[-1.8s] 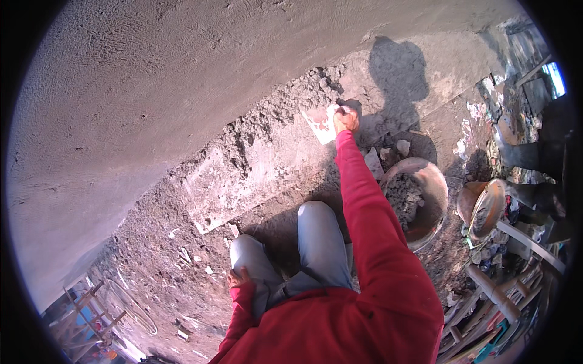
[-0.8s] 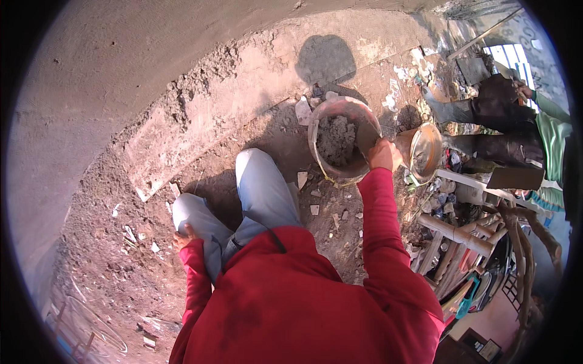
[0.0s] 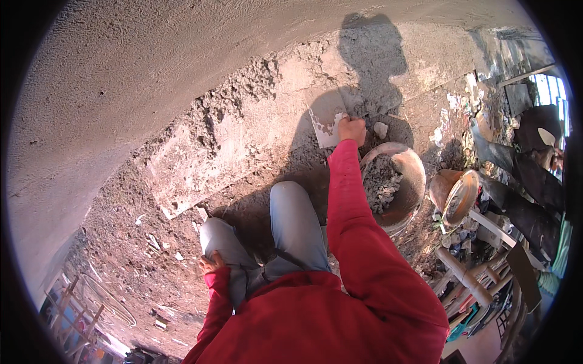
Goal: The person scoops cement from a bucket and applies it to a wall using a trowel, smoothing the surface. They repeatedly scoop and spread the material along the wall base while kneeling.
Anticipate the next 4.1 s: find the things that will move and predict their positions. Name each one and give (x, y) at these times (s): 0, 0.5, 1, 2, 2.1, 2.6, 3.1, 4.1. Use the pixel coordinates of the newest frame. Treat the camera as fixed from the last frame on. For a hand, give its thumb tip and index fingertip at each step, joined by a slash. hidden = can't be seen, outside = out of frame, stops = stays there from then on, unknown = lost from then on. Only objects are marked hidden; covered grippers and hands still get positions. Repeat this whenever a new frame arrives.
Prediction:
flat rectangular scraper trowel: (328, 118) (320, 82) (338, 121) (295, 139) (286, 129) (272, 105) (273, 106) (416, 195)
right hand: (346, 115)/(350, 121) (336, 71)/(342, 75) (362, 109)/(363, 114) (314, 139)/(320, 141) (305, 127)/(311, 129) (281, 97)/(295, 98) (287, 95)/(293, 100) (427, 197)/(432, 205)

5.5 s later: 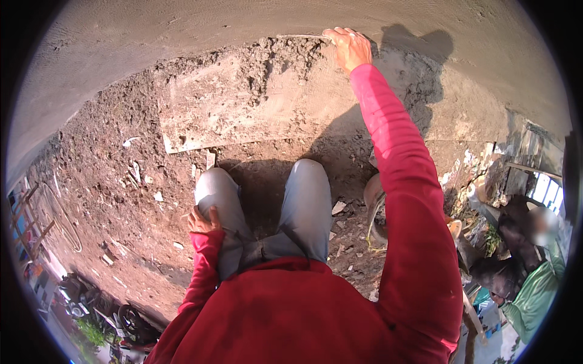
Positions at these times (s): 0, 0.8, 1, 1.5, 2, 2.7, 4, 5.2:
flat rectangular scraper trowel: (312, 37) (287, 41) (290, 48) (356, 49) (356, 49) (361, 47) (331, 67) (347, 101)
right hand: (341, 45)/(328, 32) (304, 40)/(301, 40) (306, 50)/(302, 48) (378, 57)/(367, 46) (375, 57)/(367, 47) (373, 51)/(368, 46) (339, 90)/(342, 80) (351, 107)/(368, 100)

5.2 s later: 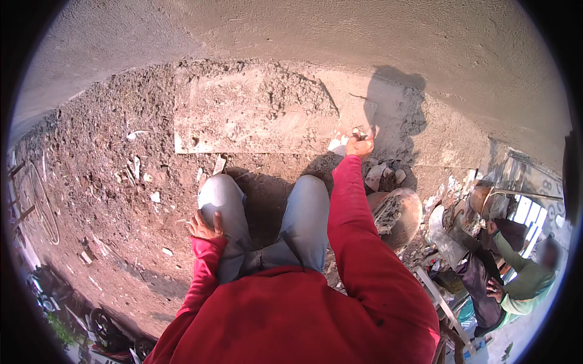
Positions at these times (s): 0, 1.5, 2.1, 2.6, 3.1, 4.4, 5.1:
flat rectangular scraper trowel: (351, 126) (317, 121) (313, 102) (377, 181) (418, 238) (280, 100) (349, 180)
left hand: (218, 215)/(197, 211) (217, 214)/(197, 210) (217, 213)/(198, 209) (215, 210)/(194, 206) (217, 203)/(195, 198) (218, 214)/(198, 210) (216, 209)/(196, 205)
right hand: (354, 131)/(370, 126) (326, 113)/(333, 110) (324, 92)/(330, 92) (385, 189)/(393, 183) (413, 247)/(419, 246) (289, 93)/(298, 93) (363, 186)/(370, 178)

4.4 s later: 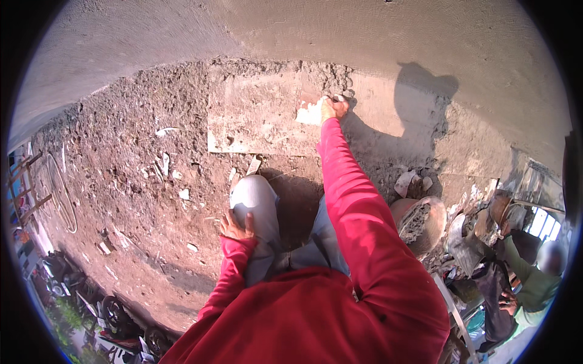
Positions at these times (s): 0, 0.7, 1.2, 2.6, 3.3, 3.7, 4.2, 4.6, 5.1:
flat rectangular scraper trowel: (313, 102) (381, 186) (440, 251) (330, 100) (405, 203) (435, 246) (361, 128) (357, 102) (401, 171)
right hand: (322, 96)/(331, 96) (394, 194)/(401, 185) (438, 257)/(439, 257) (345, 93)/(350, 94) (416, 208)/(421, 202) (438, 251)/(440, 250) (378, 129)/(381, 130) (370, 100)/(374, 101) (416, 175)/(420, 169)

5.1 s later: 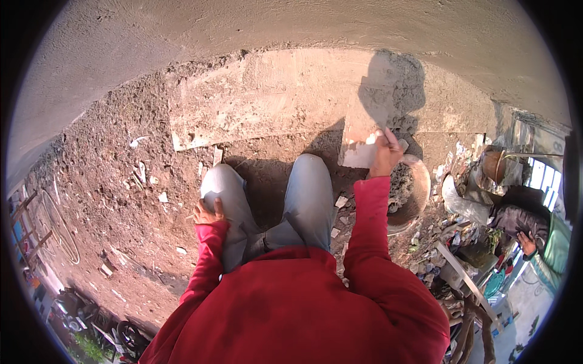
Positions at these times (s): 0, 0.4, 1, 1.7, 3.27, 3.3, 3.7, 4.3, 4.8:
flat rectangular scraper trowel: (363, 133) (419, 218) (254, 101) (257, 50) (211, 62) (210, 63) (201, 65) (246, 59) (207, 73)
right hand: (380, 133)/(384, 127) (430, 216)/(436, 216) (265, 105)/(271, 95) (272, 56)/(261, 46) (222, 67)/(210, 61) (221, 70)/(209, 64) (213, 71)/(198, 67) (254, 80)/(250, 66) (220, 86)/(211, 74)

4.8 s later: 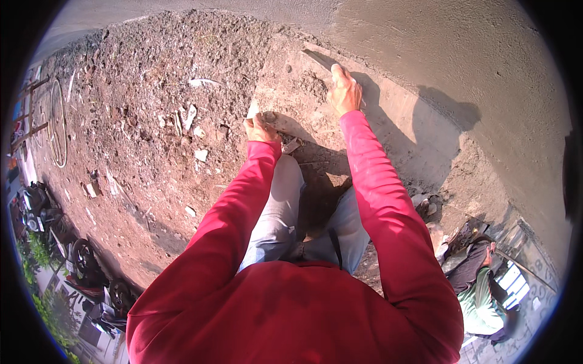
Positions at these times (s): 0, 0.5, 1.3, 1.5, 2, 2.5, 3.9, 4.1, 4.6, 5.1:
flat rectangular scraper trowel: (325, 64) (357, 82) (333, 92) (328, 95) (359, 160) (418, 277) (423, 172) (429, 177) (442, 172) (451, 185)
left hand: (270, 129)/(259, 114) (276, 106)/(270, 89) (304, 103)/(304, 75) (307, 108)/(303, 79) (355, 160)/(375, 133) (307, 179)/(308, 162) (250, 192)/(245, 179) (255, 187)/(252, 175) (262, 186)/(259, 175) (265, 187)/(265, 177)
right hand: (332, 86)/(330, 68) (365, 100)/(368, 91) (341, 95)/(345, 87) (337, 99)/(340, 94) (372, 159)/(376, 148) (427, 280)/(431, 278) (424, 181)/(421, 182) (433, 185)/(429, 187) (449, 182)/(447, 182) (461, 194)/(463, 192)

